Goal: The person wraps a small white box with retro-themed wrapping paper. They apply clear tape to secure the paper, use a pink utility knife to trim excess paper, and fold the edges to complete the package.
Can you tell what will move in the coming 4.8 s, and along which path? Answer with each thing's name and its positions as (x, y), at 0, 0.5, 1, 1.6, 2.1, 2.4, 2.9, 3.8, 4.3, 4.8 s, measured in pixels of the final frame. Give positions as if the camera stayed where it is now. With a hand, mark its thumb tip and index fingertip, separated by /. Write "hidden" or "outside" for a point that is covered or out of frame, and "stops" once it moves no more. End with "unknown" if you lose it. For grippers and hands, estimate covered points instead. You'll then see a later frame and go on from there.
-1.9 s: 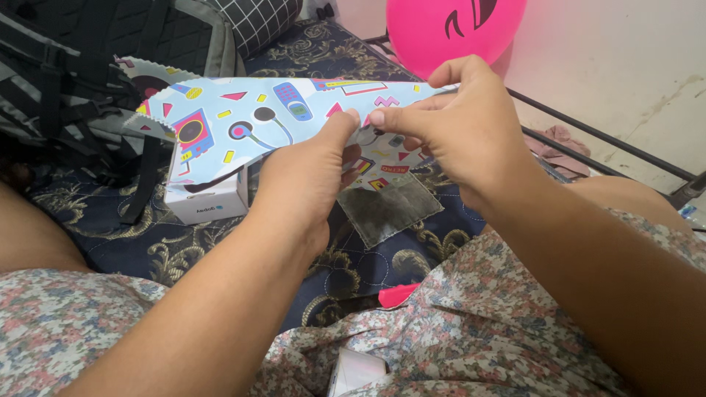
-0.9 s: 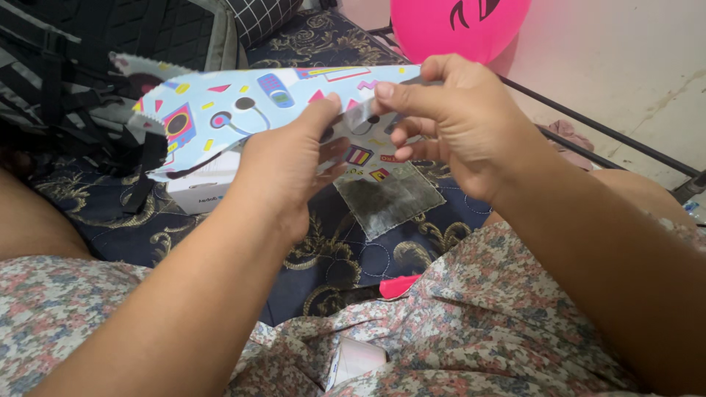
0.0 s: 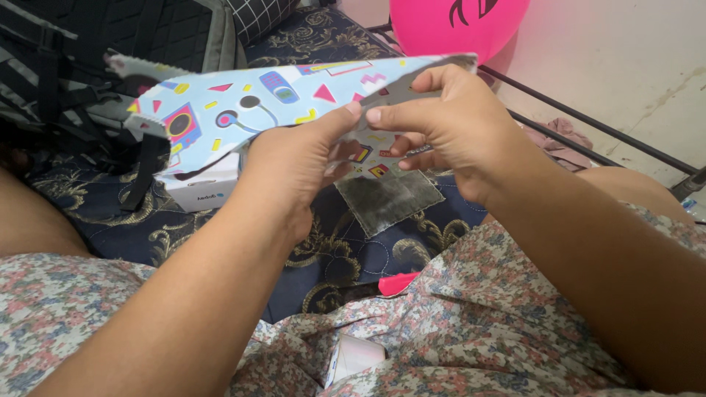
retro-patterned wrapping paper: (270, 108) (246, 138) (264, 138) (250, 111) (248, 104) (251, 124) (270, 125) (231, 117) stops
piece of clear tape: (364, 115) (353, 106) (353, 72) (346, 92) hidden hidden hidden (360, 108) stops
left hand: (353, 110)/(350, 117) (339, 103)/(336, 86) (210, 120)/(305, 125) (273, 71)/(328, 96) (306, 60)/(363, 85) (342, 82)/(390, 112) (327, 92)/(366, 105) (324, 80)/(368, 95) (322, 77)/(365, 81) (324, 76)/(368, 84)
right hand: (376, 116)/(409, 89) (360, 115)/(356, 127) (374, 86)/(362, 91) (370, 78)/(350, 93) (387, 57)/(386, 67) (387, 78)/(440, 40) (417, 65)/(461, 37) (385, 75)/(375, 96) (382, 77)/(376, 98) (381, 78)/(380, 101)

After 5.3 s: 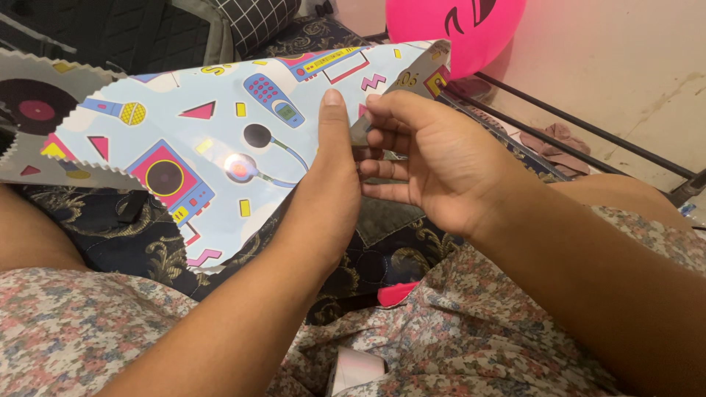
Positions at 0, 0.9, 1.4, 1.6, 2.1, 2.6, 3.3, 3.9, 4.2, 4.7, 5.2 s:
retro-patterned wrapping paper: (232, 132) (234, 133) (237, 132) (237, 134) (247, 132) (271, 135) (225, 124) (247, 130) (238, 126) (284, 123) (277, 118)
left hand: (323, 97)/(371, 110) (325, 103)/(378, 123) (321, 102)/(376, 120) (319, 103)/(374, 120) (322, 101)/(378, 119) (312, 100)/(359, 111) (321, 97)/(364, 117) (326, 96)/(378, 111) (324, 98)/(379, 122) (284, 96)/(329, 99) (289, 89)/(331, 95)
right hand: (376, 101)/(375, 122) (371, 108)/(374, 134) (371, 107)/(371, 134) (365, 109)/(367, 136) (367, 111)/(377, 132) (373, 98)/(364, 106) (370, 106)/(358, 130) (381, 88)/(382, 112) (357, 114)/(361, 141) (408, 87)/(396, 109) (367, 134)/(365, 141)

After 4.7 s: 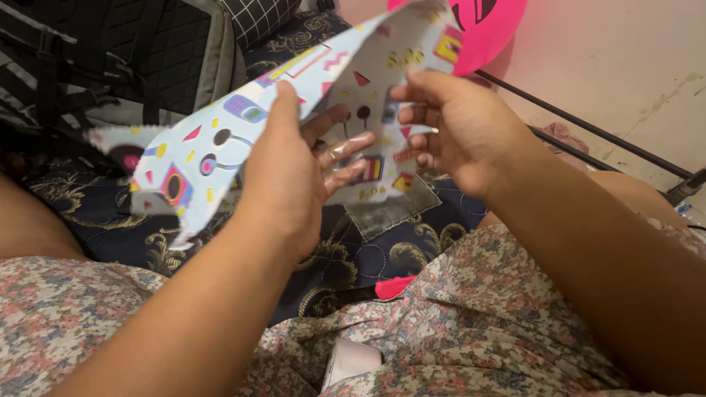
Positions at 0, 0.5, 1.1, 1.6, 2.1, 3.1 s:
retro-patterned wrapping paper: (281, 116) (274, 110) (245, 127) (345, 120) (251, 108) (242, 105)
left hand: (281, 88)/(327, 91) (286, 81)/(329, 88) (301, 100)/(345, 113) (311, 124)/(346, 132) (283, 85)/(331, 107) (311, 92)/(356, 107)
right hand: (407, 79)/(395, 102) (365, 127)/(363, 135) (397, 69)/(424, 12) (417, 73)/(472, 5) (449, 31)/(453, 25) (374, 83)/(398, 65)

